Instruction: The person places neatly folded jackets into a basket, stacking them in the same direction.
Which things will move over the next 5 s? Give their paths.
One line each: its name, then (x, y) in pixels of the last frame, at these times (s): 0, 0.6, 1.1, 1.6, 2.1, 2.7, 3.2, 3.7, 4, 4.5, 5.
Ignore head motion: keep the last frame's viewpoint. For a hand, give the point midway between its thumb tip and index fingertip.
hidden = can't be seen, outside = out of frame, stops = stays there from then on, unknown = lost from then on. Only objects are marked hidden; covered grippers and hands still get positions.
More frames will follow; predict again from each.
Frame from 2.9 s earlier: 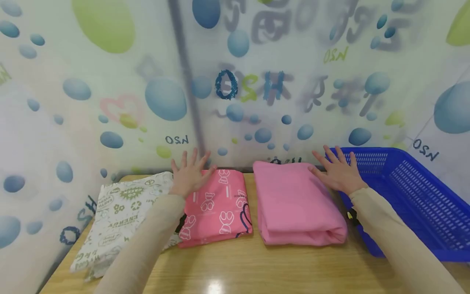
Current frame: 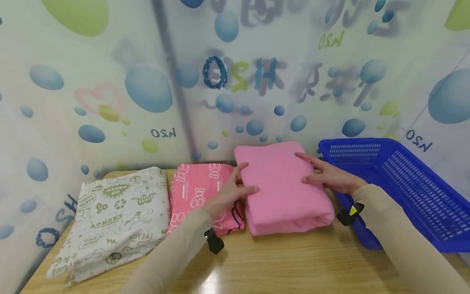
plain light pink folded jacket: (283, 187) (280, 165) (307, 153) (352, 153) (393, 159) (410, 179) (404, 191) (397, 191) stops
left hand: (249, 174) (245, 151) (265, 143) (310, 144) (353, 155) (366, 173) (368, 181) (338, 180) (318, 180) (286, 178) (264, 178)
right hand: (296, 166) (302, 150) (329, 135) (374, 136) (409, 139) (417, 155) (413, 165) (397, 155) (378, 156) (342, 157) (309, 164)

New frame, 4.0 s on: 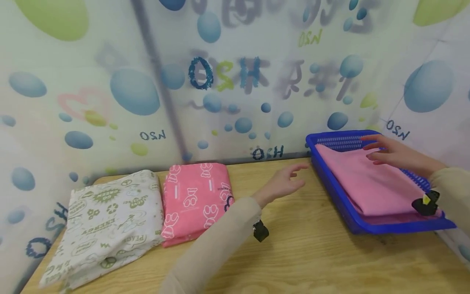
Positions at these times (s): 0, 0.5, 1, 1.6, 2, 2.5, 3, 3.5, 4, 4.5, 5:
coral pink jacket pack with white cartoon print: (197, 201) (197, 201) (197, 201) (197, 201) (197, 201) (197, 201) (197, 198) (198, 199) (211, 202) (213, 202) (221, 204)
left hand: (304, 173) (274, 173) (253, 174) (232, 179) (220, 185) (199, 189) (181, 195) (181, 195) (191, 197) stops
right hand: (360, 147) (326, 151) (295, 159) (266, 177) (253, 185) (236, 189) (222, 186) (219, 187) (230, 187) (229, 187) (236, 190)

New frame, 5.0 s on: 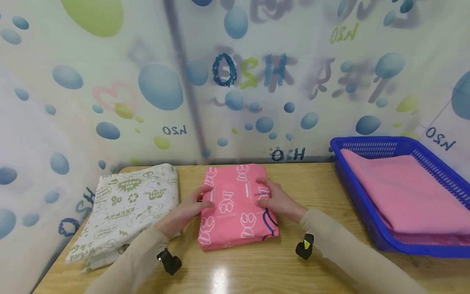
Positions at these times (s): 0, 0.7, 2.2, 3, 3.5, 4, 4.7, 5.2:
coral pink jacket pack with white cartoon print: (237, 204) (262, 192) (336, 166) (386, 169) (408, 170) (418, 177) (409, 184) (412, 188)
left hand: (209, 196) (227, 184) (292, 160) (348, 168) (367, 170) (377, 178) (381, 188) (375, 192)
right hand: (253, 190) (277, 177) (358, 152) (401, 151) (422, 149) unknown

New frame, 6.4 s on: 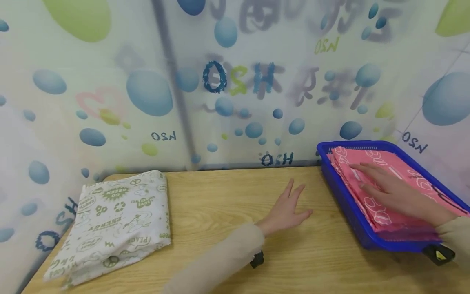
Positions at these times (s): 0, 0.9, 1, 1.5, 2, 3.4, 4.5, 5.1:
white jacket pack with green eco print: (119, 225) (119, 225) (119, 225) (119, 225) (119, 225) (119, 225) (125, 221) (137, 223)
left hand: (304, 196) (265, 198) (262, 199) (248, 199) (236, 189) (152, 194) (95, 217) (110, 221)
right hand: (350, 175) (295, 190) (289, 192) (271, 197) (254, 194) (217, 196) (185, 201) (176, 203)

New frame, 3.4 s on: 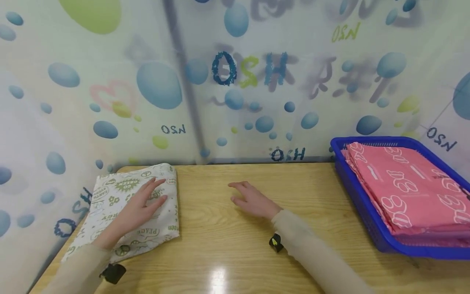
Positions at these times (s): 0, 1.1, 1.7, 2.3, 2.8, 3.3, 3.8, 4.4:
white jacket pack with green eco print: (132, 213) (136, 213) (147, 215) (172, 220) (191, 228) (216, 221) (231, 216) (258, 208)
left hand: (161, 188) (107, 208) (121, 213) (147, 212) (171, 216) (183, 209) (197, 205) (216, 195)
right hand: (226, 191) (193, 195) (185, 197) (196, 194) (207, 202) (234, 199) (257, 194) (286, 184)

